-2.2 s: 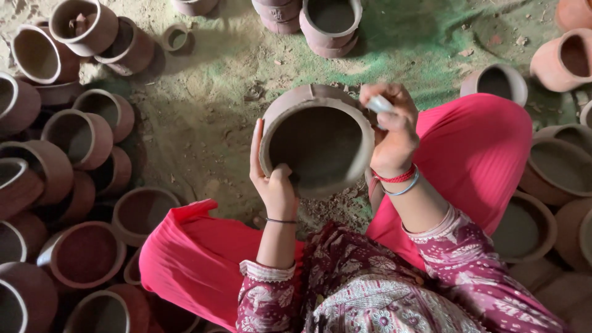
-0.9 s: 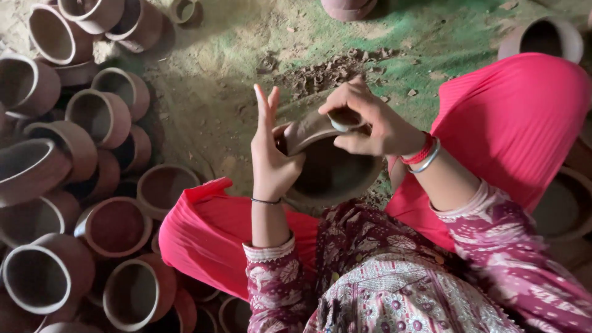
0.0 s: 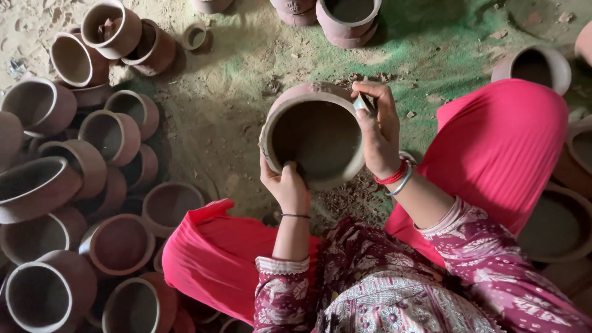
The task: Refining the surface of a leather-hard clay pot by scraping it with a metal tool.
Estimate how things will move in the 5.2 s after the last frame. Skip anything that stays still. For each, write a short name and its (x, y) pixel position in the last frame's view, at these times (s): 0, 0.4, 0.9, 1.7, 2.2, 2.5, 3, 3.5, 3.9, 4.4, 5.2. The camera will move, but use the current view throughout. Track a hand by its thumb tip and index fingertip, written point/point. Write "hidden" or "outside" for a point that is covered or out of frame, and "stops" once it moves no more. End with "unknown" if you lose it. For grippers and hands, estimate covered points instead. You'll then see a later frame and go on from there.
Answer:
grey-brown clay pot: (314, 136) (333, 167) (336, 182) (333, 171) (328, 154) (329, 160) (321, 150) (329, 162) (338, 194) (324, 150) (326, 167)
small round metal scraper cup: (364, 105) (348, 136) (333, 146) (347, 138) (366, 121) (356, 117) (365, 116) (359, 130) (322, 168) (370, 115) (352, 116)
left hand: (292, 163)/(269, 137) (292, 178)/(300, 139) (301, 175)/(284, 117) (279, 133)/(266, 110) (288, 176)/(287, 129) (286, 173)/(291, 130) (284, 170)/(271, 127) (287, 176)/(292, 132) (320, 169)/(286, 113) (281, 153)/(227, 117) (287, 171)/(278, 124)
right hand: (361, 110)/(357, 88) (342, 141)/(333, 124) (330, 159)/(318, 144) (343, 148)/(335, 126) (353, 130)/(353, 105) (351, 128)/(344, 107) (361, 122)/(351, 110) (343, 138)/(339, 113) (321, 181)/(311, 162) (353, 131)/(352, 107) (346, 128)/(334, 116)

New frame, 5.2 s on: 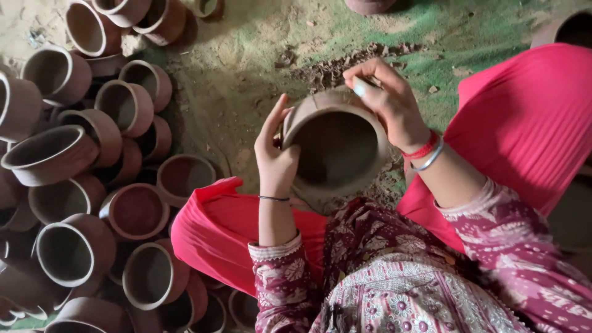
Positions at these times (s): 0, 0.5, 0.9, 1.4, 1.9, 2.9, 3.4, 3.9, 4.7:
grey-brown clay pot: (336, 143) (319, 108) (321, 116) (324, 126) (284, 103) (290, 84) (273, 88) (274, 89) (318, 86)
small round metal scraper cup: (364, 87) (387, 70) (386, 58) (304, 115) (344, 97) (264, 97) (356, 50) (345, 87) (329, 142)
left hand: (295, 148)/(284, 96) (257, 134)/(297, 103) (258, 138)/(286, 106) (269, 134)/(294, 97) (231, 142)/(253, 96) (244, 125)/(258, 95) (217, 132)/(238, 94) (213, 137)/(233, 100) (275, 131)/(293, 106)
right hand: (357, 100)/(344, 87) (386, 82)/(374, 48) (389, 80)/(373, 34) (310, 128)/(278, 87) (353, 107)/(327, 80) (254, 131)/(259, 75) (338, 85)/(355, 43) unknown

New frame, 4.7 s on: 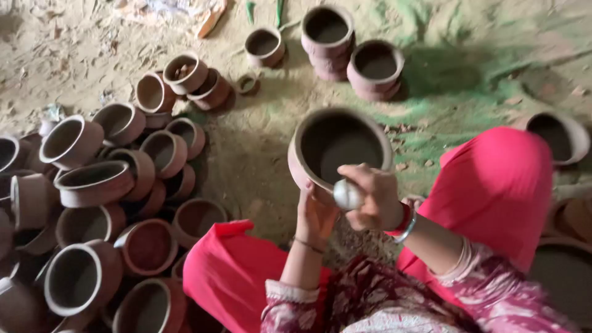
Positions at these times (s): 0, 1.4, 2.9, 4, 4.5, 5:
grey-brown clay pot: (339, 153) (336, 182) (320, 166) (371, 168) (348, 163) (330, 167)
small round metal scraper cup: (348, 194) (352, 186) (362, 196) (417, 121) (355, 165) (365, 195)
left hand: (297, 182)/(315, 165) (327, 177)/(332, 187) (281, 173)/(291, 188) (325, 179)/(323, 194) (329, 168)/(333, 179) (285, 164)/(299, 189)
right hand: (345, 209)/(345, 171) (338, 194)/(349, 162) (346, 208)/(359, 175) (410, 133)/(398, 123) (342, 171)/(355, 140) (350, 210)/(358, 176)

